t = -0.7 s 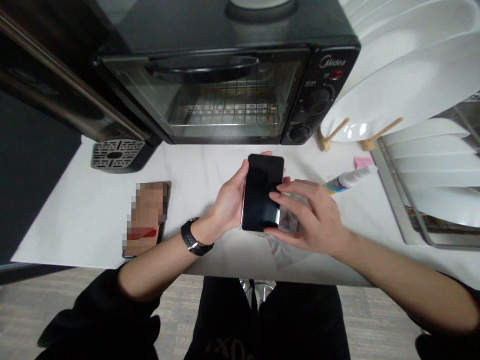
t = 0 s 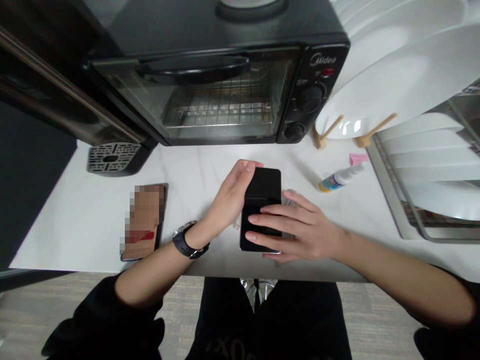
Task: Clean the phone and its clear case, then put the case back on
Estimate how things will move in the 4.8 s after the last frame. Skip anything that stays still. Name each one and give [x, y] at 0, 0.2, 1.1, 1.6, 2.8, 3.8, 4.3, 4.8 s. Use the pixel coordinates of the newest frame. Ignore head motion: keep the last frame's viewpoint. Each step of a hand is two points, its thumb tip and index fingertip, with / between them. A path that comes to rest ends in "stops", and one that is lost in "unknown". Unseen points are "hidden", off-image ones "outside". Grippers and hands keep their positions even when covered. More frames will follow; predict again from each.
black smartphone: [261, 209] [262, 213] [258, 205] [257, 206] [254, 208] [250, 183] [262, 168] [267, 164]
clear phone case: [253, 203] [253, 203] [253, 203] [255, 204] [259, 209] [253, 185] [265, 170] [271, 167]
left hand: [254, 159]/[264, 171] [255, 160]/[264, 176] [257, 170]/[260, 175] [257, 175]/[265, 172] [263, 190]/[260, 178] [239, 148]/[248, 152] [256, 170]/[260, 155] [267, 202]/[263, 145]
right hand: [262, 253]/[248, 237] [262, 258]/[245, 236] [258, 238]/[245, 208] [254, 248]/[244, 212] [251, 252]/[250, 195] [259, 219]/[267, 200] [274, 194]/[268, 190] [278, 193]/[274, 189]

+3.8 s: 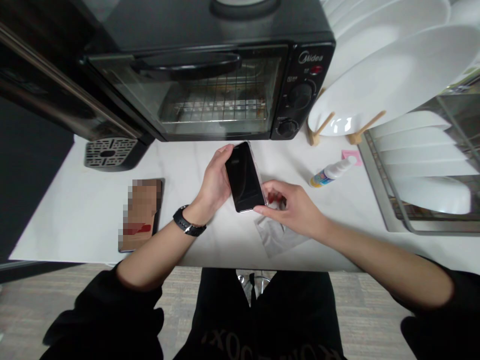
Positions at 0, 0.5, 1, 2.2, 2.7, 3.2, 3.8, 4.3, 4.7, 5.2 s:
black smartphone: [244, 177] [255, 163] [260, 159] [258, 176] [261, 181] [263, 182] [264, 184] [266, 186] [256, 173] [267, 189]
light gray cleaning cloth: [281, 230] [281, 230] [281, 230] [262, 220] [257, 176] [252, 194] [256, 185] [270, 169] [250, 200] [271, 167]
clear phone case: [244, 177] [255, 163] [260, 159] [257, 176] [260, 181] [261, 182] [263, 184] [264, 187] [255, 173] [266, 190]
left hand: [233, 143]/[243, 147] [249, 165]/[254, 151] [259, 195]/[256, 140] [239, 155]/[276, 162] [240, 159]/[277, 162] unknown
right hand: [251, 211]/[260, 194] [266, 187]/[262, 184] [269, 186]/[267, 183] [270, 213]/[268, 212] [258, 210]/[250, 180] [257, 228]/[249, 209] [255, 227]/[245, 195] [264, 202]/[259, 165] [256, 232]/[244, 215] [261, 204]/[259, 165]

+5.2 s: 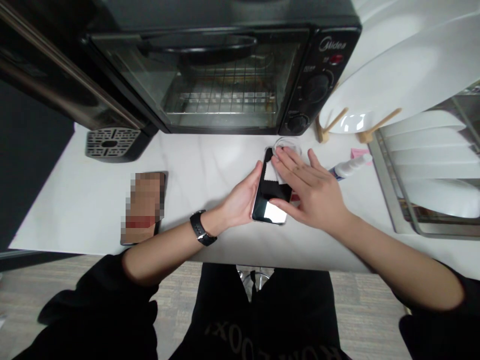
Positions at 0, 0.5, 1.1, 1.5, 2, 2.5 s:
black smartphone: [274, 186] [263, 172] [269, 179] [268, 178] [268, 179] [272, 186]
light gray cleaning cloth: [283, 162] [278, 178] [260, 192] [283, 168] [259, 192] [280, 163]
clear phone case: [274, 186] [263, 172] [269, 179] [268, 178] [268, 179] [272, 186]
left hand: [263, 165]/[292, 169] [247, 154]/[282, 153] [254, 162]/[286, 169] [252, 160]/[284, 159] [253, 160]/[287, 167] [259, 166]/[287, 164]
right hand: [268, 201]/[269, 160] [279, 200]/[269, 193] [265, 225]/[255, 204] [280, 190]/[271, 170] [266, 226]/[253, 207] [269, 202]/[265, 163]

